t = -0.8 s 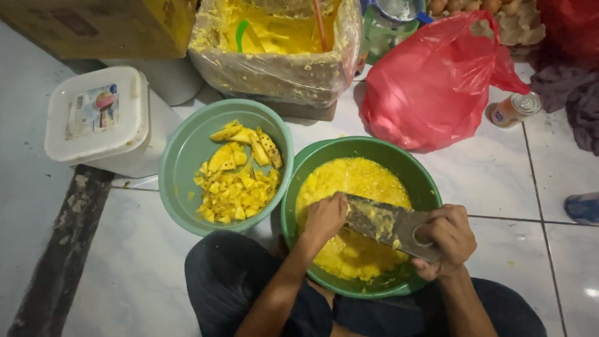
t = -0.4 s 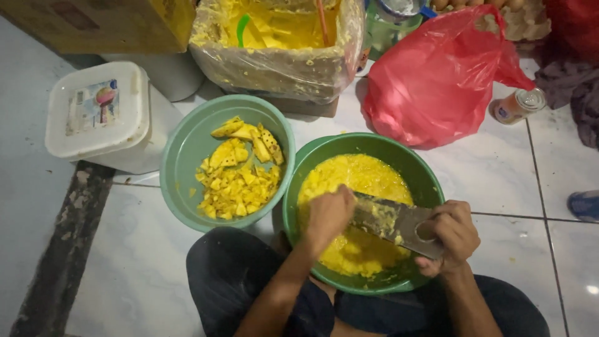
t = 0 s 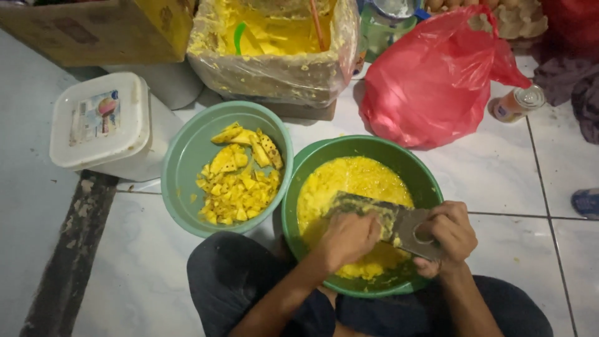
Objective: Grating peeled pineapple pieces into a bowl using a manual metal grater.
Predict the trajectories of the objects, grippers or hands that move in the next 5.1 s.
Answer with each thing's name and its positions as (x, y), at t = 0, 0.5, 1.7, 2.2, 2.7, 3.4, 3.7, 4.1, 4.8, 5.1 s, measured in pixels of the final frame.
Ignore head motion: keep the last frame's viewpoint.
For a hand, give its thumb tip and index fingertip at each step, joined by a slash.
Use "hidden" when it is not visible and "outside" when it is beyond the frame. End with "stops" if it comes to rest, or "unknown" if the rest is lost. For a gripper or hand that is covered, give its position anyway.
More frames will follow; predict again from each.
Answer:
small peeled pineapple piece: (371, 226) hidden (337, 209) (337, 209) (338, 201) (338, 211) (332, 203) (364, 220) (363, 217) (353, 212)
left hand: (377, 224)/(370, 223) (362, 217)/(353, 212) (345, 204)/(334, 206) (336, 199)/(327, 207) (335, 191)/(328, 198) (336, 206)/(327, 210) (329, 196)/(322, 203) (362, 212)/(352, 211) (360, 206)/(352, 208) (350, 219)/(346, 207)

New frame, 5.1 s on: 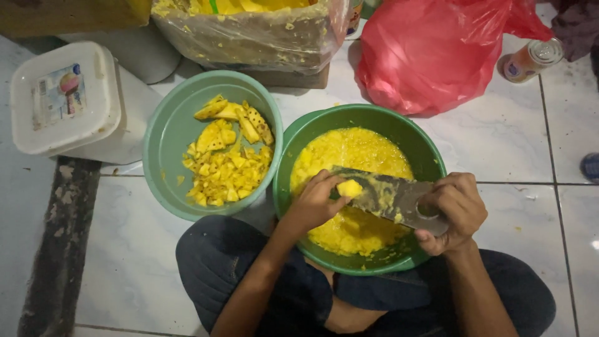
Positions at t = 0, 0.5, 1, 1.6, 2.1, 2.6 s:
small peeled pineapple piece: (349, 188) (352, 192) (343, 189) (337, 185) (337, 187) (342, 187)
left hand: (347, 196)/(343, 183) (349, 199)/(348, 188) (337, 185)/(344, 180) (338, 178)/(330, 177) (336, 180)/(330, 181) (339, 178)/(333, 176)

